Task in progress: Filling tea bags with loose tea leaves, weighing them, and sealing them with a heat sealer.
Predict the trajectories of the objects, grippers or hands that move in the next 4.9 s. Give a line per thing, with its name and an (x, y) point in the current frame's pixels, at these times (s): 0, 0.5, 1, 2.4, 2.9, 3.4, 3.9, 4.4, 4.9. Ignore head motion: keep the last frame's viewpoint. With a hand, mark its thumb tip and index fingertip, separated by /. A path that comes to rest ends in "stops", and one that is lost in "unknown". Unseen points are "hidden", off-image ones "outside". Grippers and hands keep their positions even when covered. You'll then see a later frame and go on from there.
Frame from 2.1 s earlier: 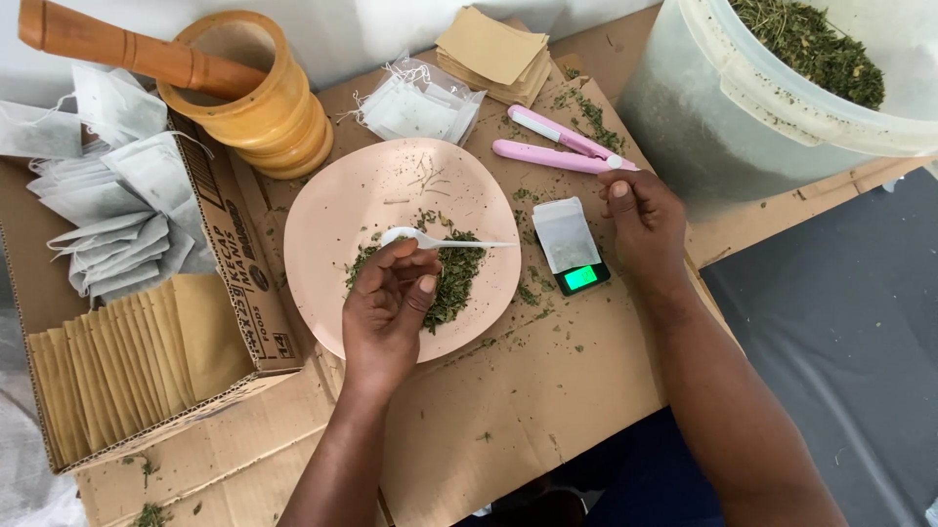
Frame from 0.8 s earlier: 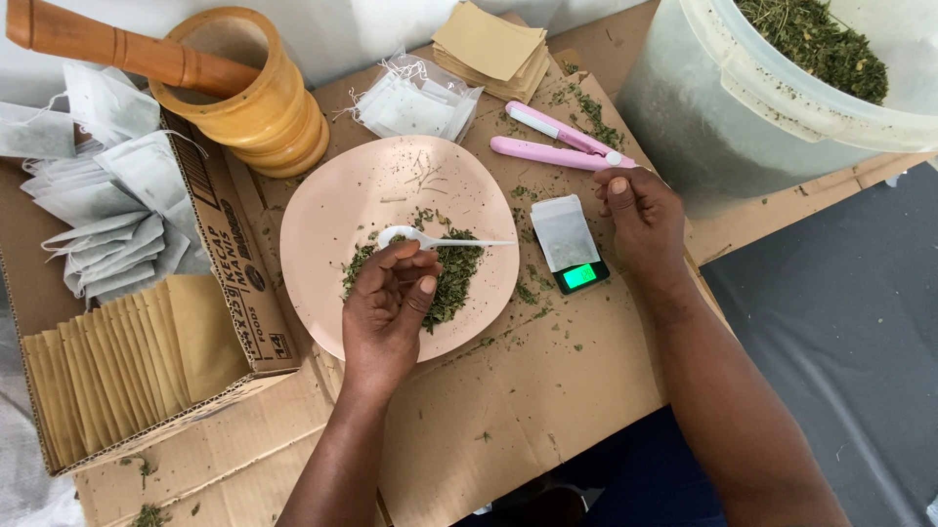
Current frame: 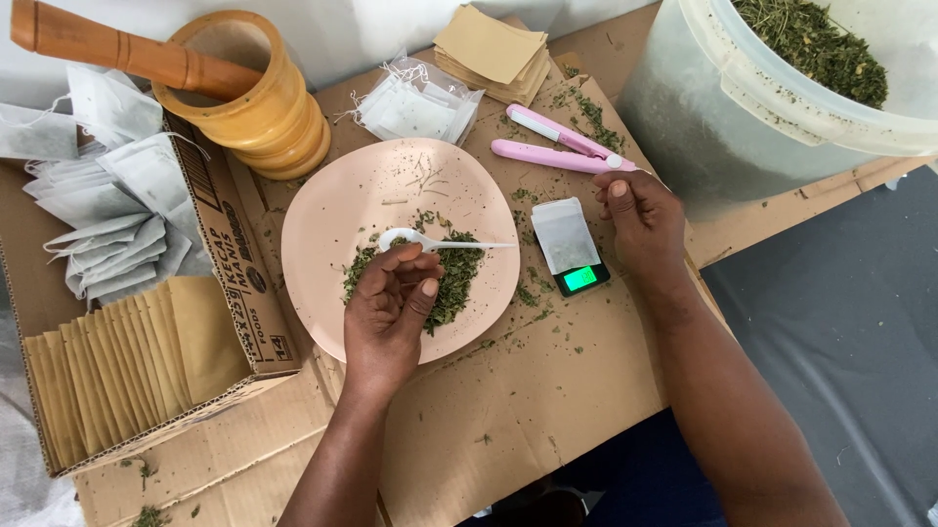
white tea bag: (564, 236) (564, 236) (564, 236) (563, 238) (495, 245) (396, 326) (398, 289) (381, 271) (360, 263)
left hand: (430, 283)/(419, 247) (432, 284)/(423, 250) (433, 284)/(424, 249) (431, 285)/(420, 250) (417, 283)/(406, 246) (390, 293)/(400, 239) (391, 282)/(383, 234) (356, 259)/(359, 251) (333, 255)/(336, 248)
right hand: (623, 177)/(598, 182) (623, 177)/(598, 182) (622, 178)/(597, 182) (548, 211)/(524, 204) (519, 231)/(487, 238) (400, 287)/(359, 303) (407, 256)/(381, 257) (425, 247)/(408, 240) (494, 191)/(481, 180)

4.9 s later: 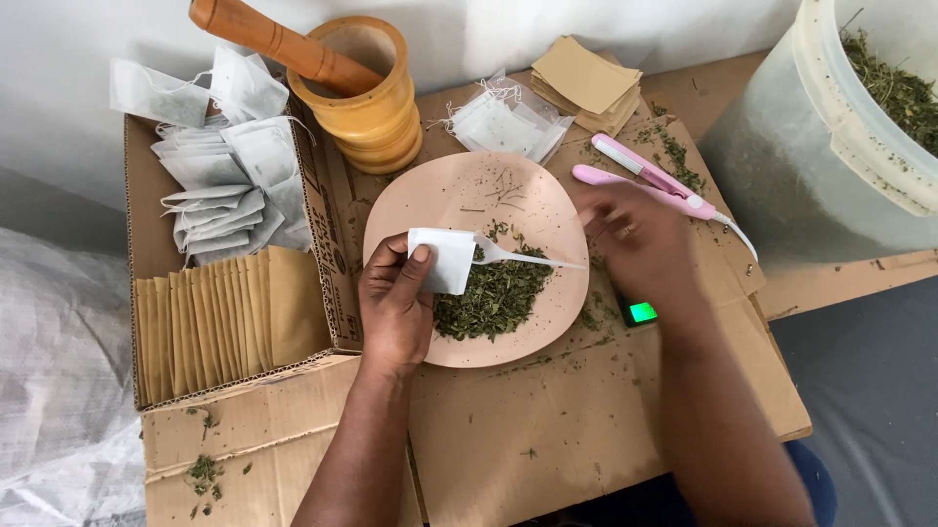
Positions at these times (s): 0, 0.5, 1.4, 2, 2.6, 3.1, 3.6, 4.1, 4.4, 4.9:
pink heat sealer: (648, 181) (641, 176) (648, 162) (466, 231) (469, 236) (479, 238) (482, 239) (480, 240) (482, 238) (488, 235)
left hand: (420, 249)/(423, 243) (425, 250)/(427, 242) (419, 250)/(421, 241) (408, 246)/(405, 229) (414, 251)/(410, 229) (426, 254)/(413, 237) (429, 254)/(417, 239) (431, 255)/(418, 241) (432, 253)/(422, 240) (460, 262)/(449, 240)
right hand: (586, 212)/(577, 200) (654, 195)/(656, 166) (653, 196)/(667, 147) (479, 266)/(476, 199) (483, 262)/(474, 209) (495, 263)/(488, 212) (498, 263)/(489, 214) (495, 261)/(489, 217) (496, 259)/(490, 216) (501, 255)/(496, 214)

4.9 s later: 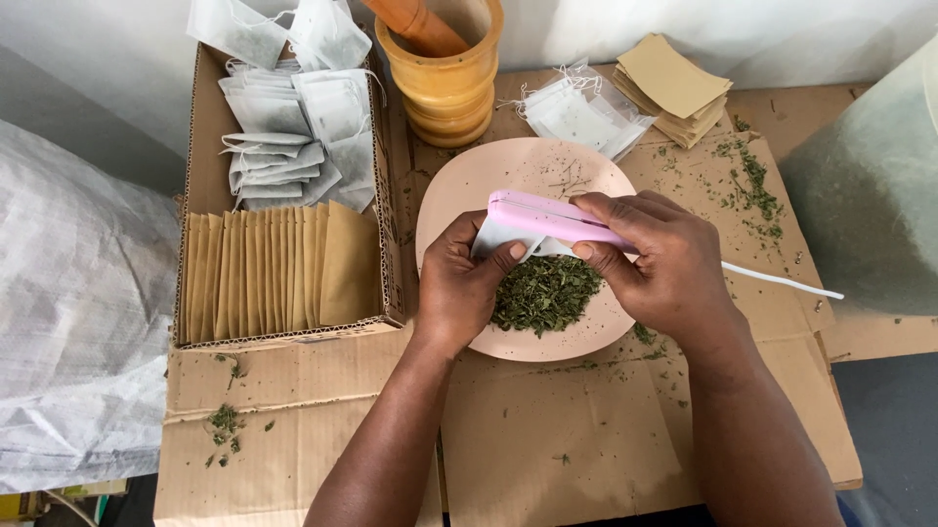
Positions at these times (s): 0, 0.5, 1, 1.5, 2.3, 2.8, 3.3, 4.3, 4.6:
right hand: (576, 244)/(578, 200) (586, 238)/(585, 193) (591, 237)/(592, 194) stops

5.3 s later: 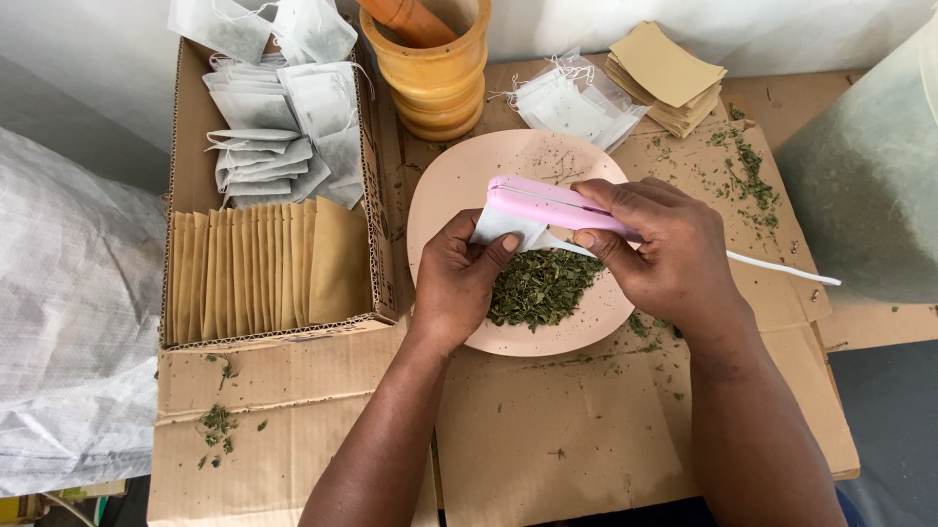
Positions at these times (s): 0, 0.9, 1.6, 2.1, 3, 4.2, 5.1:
pink heat sealer: (569, 208) (568, 209) (568, 209) (569, 209) (568, 209) (710, 186) (718, 199)
right hand: (579, 235)/(582, 185) (580, 234)/(580, 184) (579, 235)/(581, 184) (580, 235)/(581, 183) (579, 238)/(581, 184) (659, 184)/(685, 142) (541, 224)/(531, 185)

